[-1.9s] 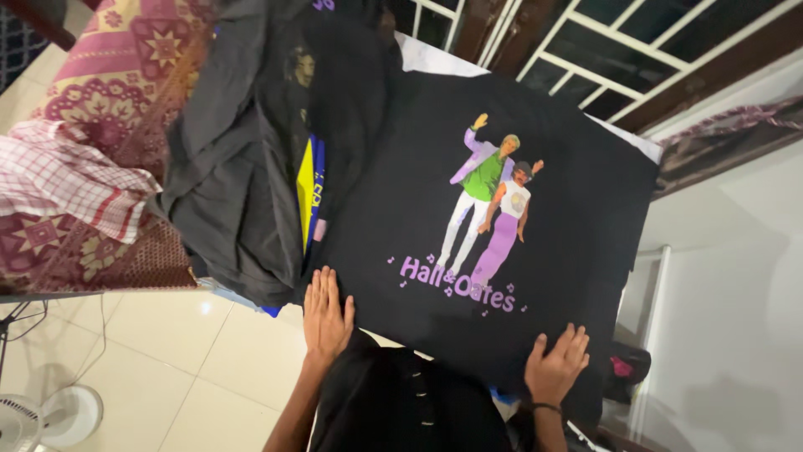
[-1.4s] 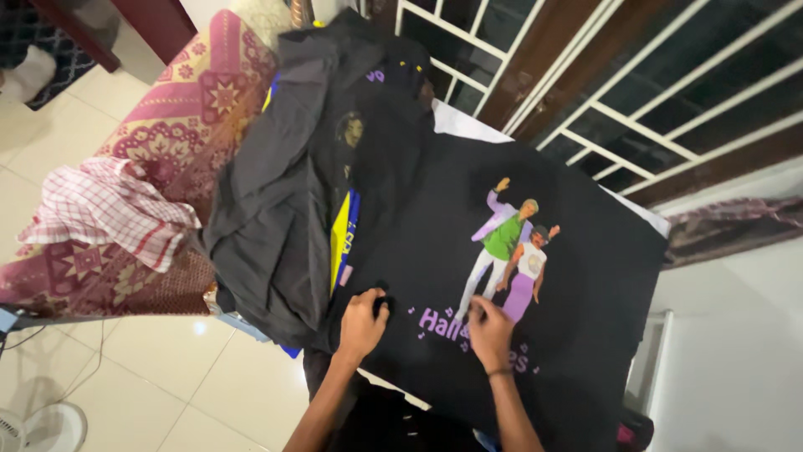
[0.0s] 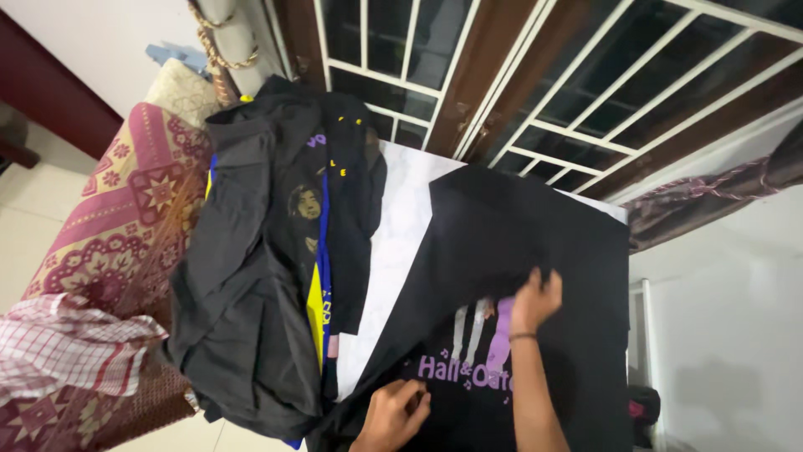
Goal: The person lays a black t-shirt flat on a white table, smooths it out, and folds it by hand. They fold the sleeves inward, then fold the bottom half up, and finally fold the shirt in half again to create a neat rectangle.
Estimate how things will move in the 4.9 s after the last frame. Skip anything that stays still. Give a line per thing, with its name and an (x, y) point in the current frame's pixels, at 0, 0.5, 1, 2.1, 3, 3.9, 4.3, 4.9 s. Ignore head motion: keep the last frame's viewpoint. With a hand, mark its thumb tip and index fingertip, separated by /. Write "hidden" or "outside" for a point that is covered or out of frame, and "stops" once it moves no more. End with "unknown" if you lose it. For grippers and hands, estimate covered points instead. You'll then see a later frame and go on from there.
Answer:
black Hall & Oates t-shirt: (502, 320) (504, 314) (522, 315) (507, 289) (507, 292) (502, 297) (508, 299) (506, 312)
left hand: (428, 398)/(421, 394) (429, 241)/(434, 231) (460, 189)/(466, 180) (435, 156)/(420, 157) (421, 180)/(426, 174) (410, 285)/(400, 267) (401, 372)/(394, 361) (381, 426)/(377, 397)
right hand: (536, 269)/(548, 266) (539, 292)/(538, 296) (598, 312)/(596, 319) (580, 266)/(581, 271) (575, 260)/(572, 270) (552, 269)/(574, 259) (529, 289)/(554, 287) (467, 320)/(462, 319)

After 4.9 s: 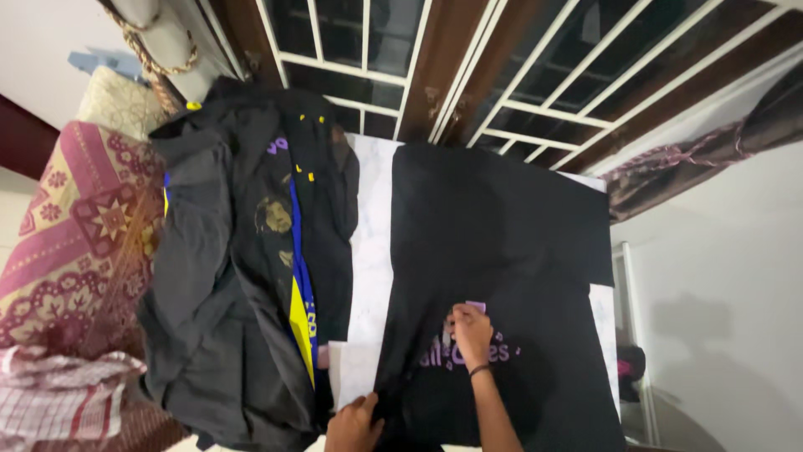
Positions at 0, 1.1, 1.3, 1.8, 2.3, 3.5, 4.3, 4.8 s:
left hand: (381, 423)/(374, 395) outside/(466, 441) outside (404, 449)/(395, 443) (399, 448)/(390, 450) (383, 418)/(377, 414) (394, 360)/(387, 353) (398, 338)/(388, 327)
right hand: (457, 309)/(452, 308) (452, 334)/(461, 313) (443, 369)/(450, 355) (470, 384)/(470, 376) (453, 414)/(454, 403) (463, 405)/(469, 400) (458, 343)/(466, 346) (455, 325)/(467, 317)

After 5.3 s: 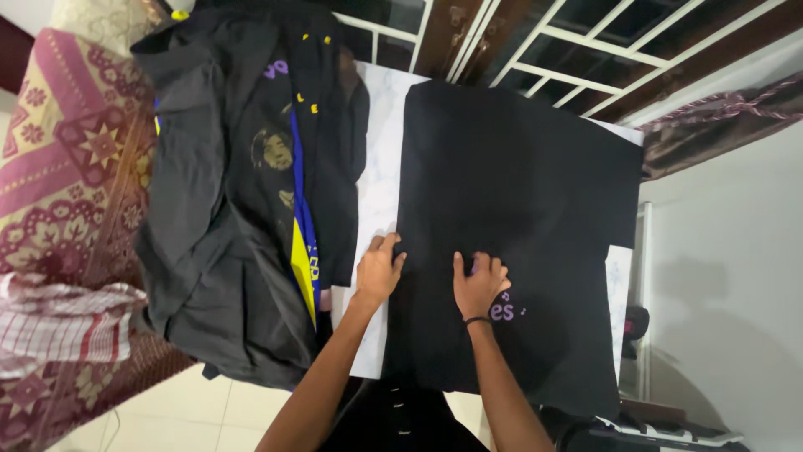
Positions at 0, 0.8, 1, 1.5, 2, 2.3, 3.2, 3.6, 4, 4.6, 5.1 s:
black Hall & Oates t-shirt: (508, 245) (507, 235) (507, 235) (510, 221) (510, 225) (509, 224) (514, 219) (515, 215) (509, 218) (504, 221) (504, 227)
left hand: (401, 253)/(397, 238) (415, 149)/(412, 134) (420, 105)/(419, 83) (415, 84)/(410, 79) (420, 90)/(406, 83) (413, 84)/(402, 82) (407, 112)/(390, 96) (413, 129)/(397, 109) (404, 148)/(390, 138) (397, 188)/(400, 181) (404, 230)/(403, 214)
right hand: (458, 257)/(472, 257) (552, 214)/(569, 210) (556, 206)/(566, 210) (583, 172)/(588, 173) (566, 173)/(568, 178) (583, 179)/(586, 183) (552, 194)/(572, 184) (536, 205)/(581, 181) (534, 219)/(564, 198) (531, 227)/(545, 210) (531, 243)/(533, 236)

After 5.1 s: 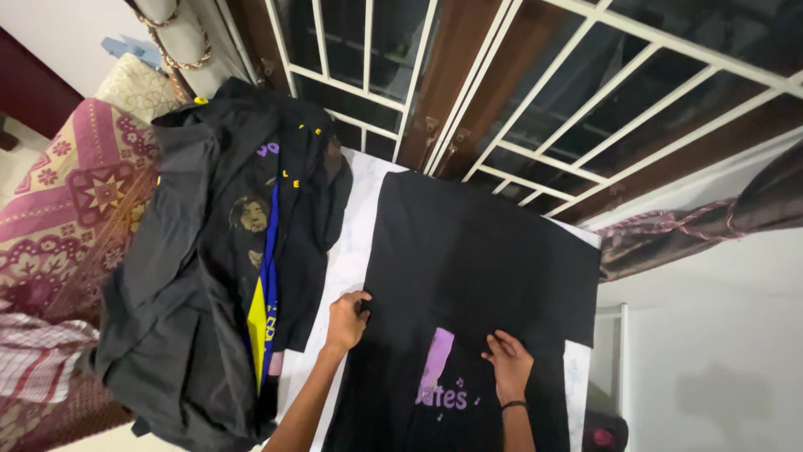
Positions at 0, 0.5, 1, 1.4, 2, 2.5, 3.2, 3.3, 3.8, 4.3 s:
black Hall & Oates t-shirt: (464, 320) (461, 329) (464, 327) (470, 314) (468, 307) (471, 301) (474, 289) (475, 288) (475, 284) (477, 293)
left hand: (367, 312)/(368, 296) (349, 348)/(351, 338) (371, 317)/(372, 298) (403, 256)/(398, 234) (401, 243)/(392, 221) (399, 234)/(382, 211) (389, 235)/(382, 212) stops
right hand: (491, 338)/(495, 332) (484, 347)/(490, 339) (480, 327)/(483, 313) (421, 269)/(417, 243) (409, 241)/(411, 218) (407, 232)/(411, 201) (396, 226)/(395, 198) (392, 230)/(387, 206) (386, 207)/(391, 183) (443, 262)/(459, 238)

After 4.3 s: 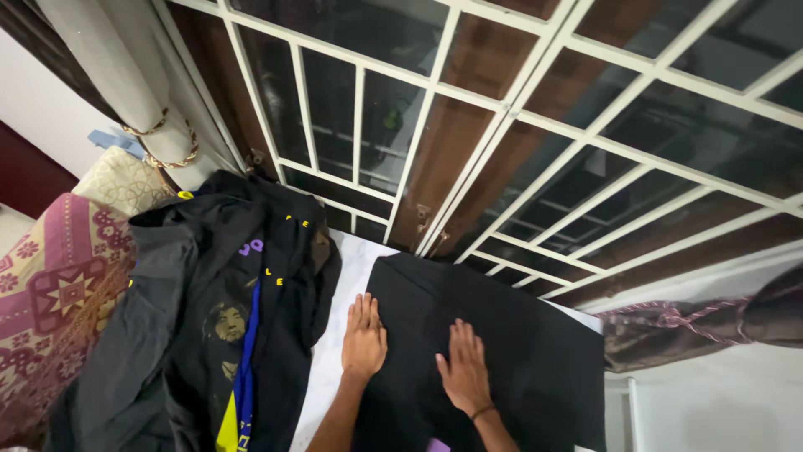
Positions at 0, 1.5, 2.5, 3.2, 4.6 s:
black Hall & Oates t-shirt: (477, 392) (472, 398) (475, 420) (471, 427) (473, 432)
left hand: (381, 327)/(372, 300) (402, 342)/(383, 297) (420, 353)/(419, 324) stops
right hand: (439, 354)/(455, 326) (443, 371)/(465, 344) (451, 360)/(468, 338) (498, 398)/(526, 383) (495, 392)/(520, 374)

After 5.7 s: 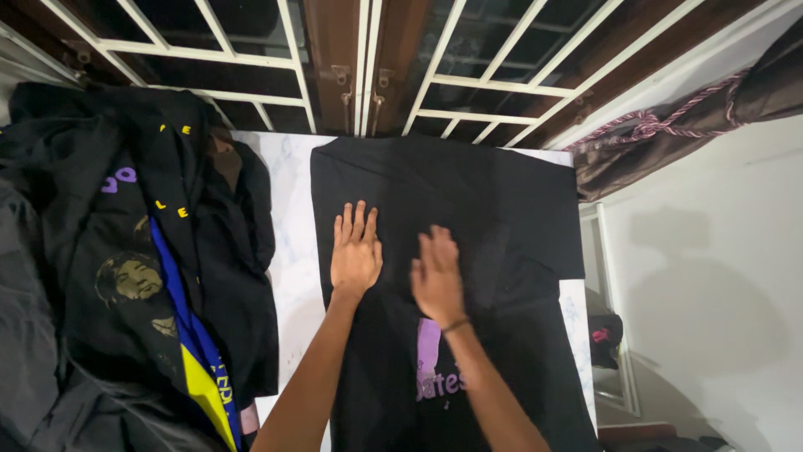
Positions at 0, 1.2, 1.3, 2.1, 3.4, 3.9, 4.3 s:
right hand: (418, 262)/(425, 237) (426, 242)/(446, 214) (462, 247)/(482, 223) (404, 224)/(421, 196) (398, 216)/(414, 191) (468, 244)/(490, 224) (454, 234)/(471, 212)

